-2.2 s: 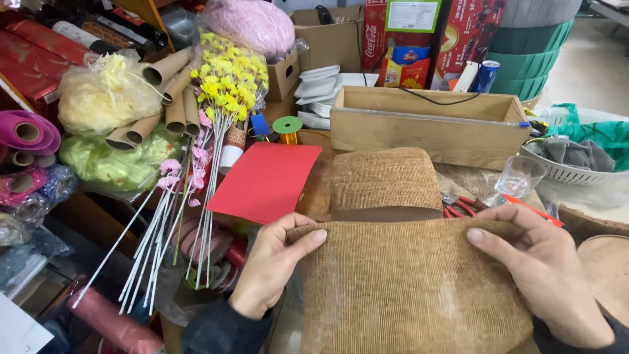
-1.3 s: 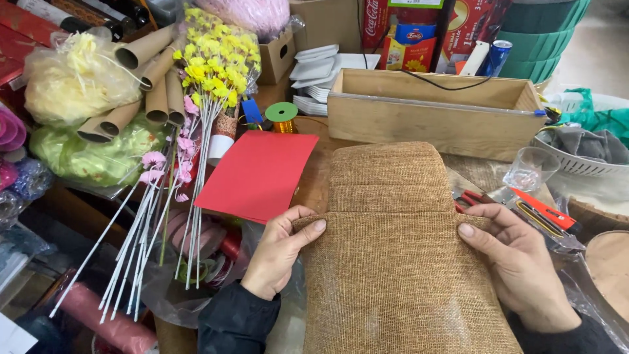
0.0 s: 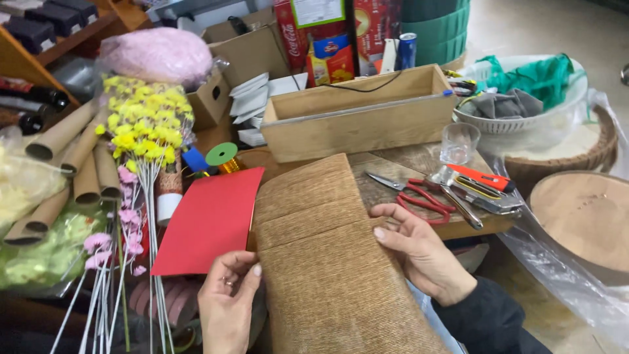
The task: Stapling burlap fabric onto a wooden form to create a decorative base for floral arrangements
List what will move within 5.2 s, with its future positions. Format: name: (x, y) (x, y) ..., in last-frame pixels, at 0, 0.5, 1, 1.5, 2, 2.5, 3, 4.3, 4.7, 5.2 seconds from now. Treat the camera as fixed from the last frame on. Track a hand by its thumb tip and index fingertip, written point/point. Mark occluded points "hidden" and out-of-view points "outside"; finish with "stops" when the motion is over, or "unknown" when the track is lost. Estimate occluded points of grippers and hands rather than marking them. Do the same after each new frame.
brown burlap fabric: (329, 265) (346, 255) (337, 259) (339, 257) (337, 259) (325, 254) (319, 285) (266, 300) (266, 306) (273, 299)
round wooden form: (314, 211) (353, 202) (318, 208) (326, 206) (322, 207) (338, 212) (375, 246) (321, 256) (321, 246) (328, 237)
metal staple gun: (474, 192) (474, 192) (474, 192) (474, 192) (474, 192) (474, 192) (474, 192) (396, 245) (339, 285) (334, 281)
left hand: (259, 268)/(251, 257) (278, 243)/(257, 222) (269, 251)/(270, 244) (270, 247)/(266, 238) (266, 244)/(253, 238) (292, 231)/(253, 207) (353, 266)/(271, 182) (285, 262)/(217, 208) (285, 269)/(215, 211) (293, 269)/(227, 208)
right hand: (376, 234)/(374, 213) (382, 230)/(381, 211) (382, 233)/(378, 212) (397, 221)/(393, 199) (387, 226)/(383, 207) (367, 228)/(364, 208) (336, 279)/(345, 262) (410, 294)/(398, 252) (354, 308)/(346, 281) (343, 303)/(350, 279)

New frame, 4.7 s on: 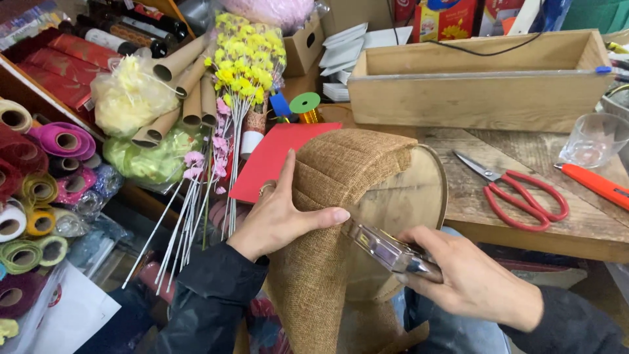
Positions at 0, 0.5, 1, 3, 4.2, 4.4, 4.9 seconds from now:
brown burlap fabric: (314, 246) (323, 242) (328, 243) (469, 150) (464, 121) (462, 122) (465, 117)
round wooden form: (383, 206) (392, 200) (402, 202) (404, 181) (412, 176) stops
metal staple gun: (391, 251) (386, 246) (413, 235) (580, 251) (409, 186) stops
left hand: (341, 217)/(287, 147) (349, 219)/(299, 147) (349, 192)/(309, 156) (410, 141)/(413, 129) (375, 158)/(408, 124) (373, 156)/(412, 123) (379, 162)/(411, 125)
right hand: (400, 279)/(399, 251) (390, 271)/(404, 250) (414, 268)/(414, 225) outside/(623, 233) (408, 219)/(424, 190) (406, 216)/(424, 191) (424, 212)/(427, 200)

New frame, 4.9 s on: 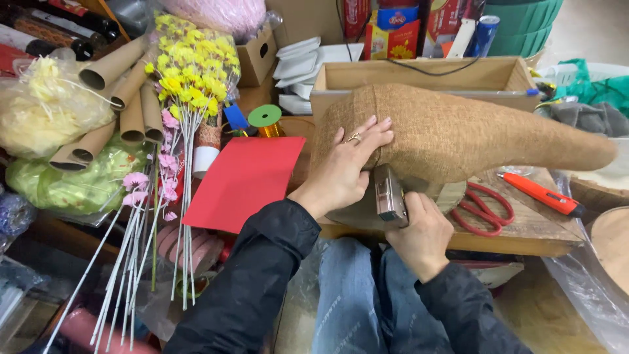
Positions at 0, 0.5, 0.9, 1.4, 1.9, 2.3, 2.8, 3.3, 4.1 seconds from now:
brown burlap fabric: (442, 133) (440, 135) (435, 132) (448, 138) (388, 171) (376, 160) (375, 165) (361, 180) (373, 216)
round wooden form: (398, 187) (381, 191) (380, 187) (396, 193) (352, 184) (349, 167) (359, 150) (353, 146) (362, 159)
metal staple gun: (390, 197) (400, 199) (397, 185) (463, 265) (593, 252) (556, 236) (505, 215) stops
left hand: (362, 177)/(392, 140) (346, 179)/(392, 141) (356, 182)/(396, 142) (376, 171)/(391, 141) (343, 108)/(333, 120) (327, 105)/(322, 116) (338, 123)/(326, 98) (333, 195)/(297, 167) (318, 218)/(309, 185)
right hand: (402, 222)/(405, 210) (394, 227)/(412, 202) (395, 201)/(407, 193) (440, 286)/(445, 265) (601, 264)/(608, 248) (496, 223)/(505, 219) (424, 177)/(424, 149) (398, 196)/(412, 167) (430, 204)/(428, 172)

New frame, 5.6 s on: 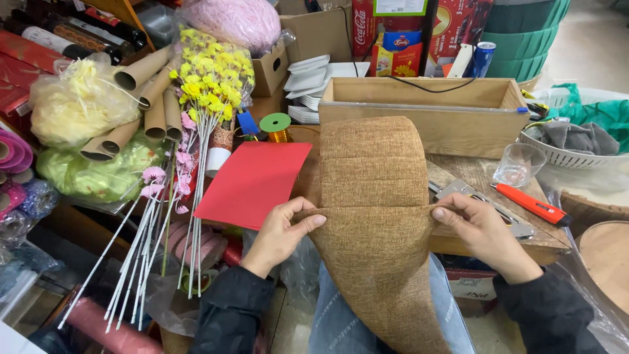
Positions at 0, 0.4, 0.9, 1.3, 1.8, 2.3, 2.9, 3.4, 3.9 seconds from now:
brown burlap fabric: (375, 226) (375, 221) (373, 222) (373, 222) (368, 211) (361, 210) (378, 197) (377, 197) (371, 201)
round wooden form: (374, 177) (370, 172) (368, 174) (368, 173) (367, 167) (404, 169) (423, 175) (419, 171) (416, 172)
metal staple gun: (486, 208) (486, 208) (486, 208) (486, 208) (486, 208) (486, 208) (486, 208) (493, 207) (428, 221)
left hand: (324, 218)/(315, 224) (320, 207)/(317, 205) (314, 204)/(312, 203) (318, 196)/(318, 194) (326, 182)/(316, 171) (410, 176)/(345, 110) (413, 178)/(345, 120) (409, 179)/(345, 119) (402, 185)/(341, 123)
right hand: (435, 213)/(434, 220) (430, 198)/(423, 202) (426, 198)/(419, 200) (421, 193)/(416, 194) (407, 192)/(409, 185) (394, 179)/(397, 179) (446, 191)/(453, 184) (483, 212)/(494, 218) (449, 234)/(438, 217)

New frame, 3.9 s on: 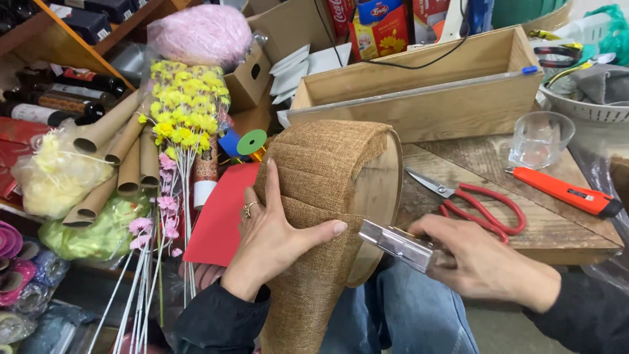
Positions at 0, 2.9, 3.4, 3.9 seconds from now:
brown burlap fabric: (310, 251) (339, 128) (321, 117) (314, 123)
round wooden form: (364, 202) (337, 199) (329, 200) (324, 202)
metal staple gun: (403, 248) hidden (336, 213) (315, 203)
left hand: (342, 227)/(266, 158) (325, 178)/(313, 168) (309, 176)/(309, 149) (299, 186)/(305, 150)

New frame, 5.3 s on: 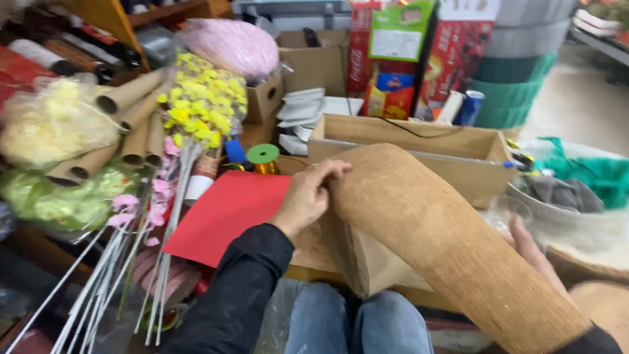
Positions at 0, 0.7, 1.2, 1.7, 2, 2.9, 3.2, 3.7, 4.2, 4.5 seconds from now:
brown burlap fabric: (432, 226) (393, 279) (392, 306) (399, 318) (397, 305) (388, 338) (384, 337) (380, 325) (381, 319) (382, 309)
round wooden form: (364, 251) (387, 289) (387, 289) (387, 289) (387, 289) (387, 289) (387, 289) (375, 291) (380, 279) (384, 274)
left hand: (317, 196)/(340, 181) (326, 277)/(324, 280) (346, 319)/(323, 292) (339, 340)/(324, 259) (331, 304)/(327, 260) (328, 342)/(319, 342) (317, 328)/(307, 329) (311, 313)/(308, 316) (309, 296)/(311, 298) (311, 287)/(299, 277)
right hand: (474, 267)/(482, 239) (484, 293)/(441, 279) (477, 312)/(452, 304) (480, 297)/(482, 268) (472, 302)/(465, 252) outside/(472, 345) (468, 340)/(467, 341) (460, 315)/(450, 318) (446, 304)/(430, 293) (443, 297)/(429, 258)

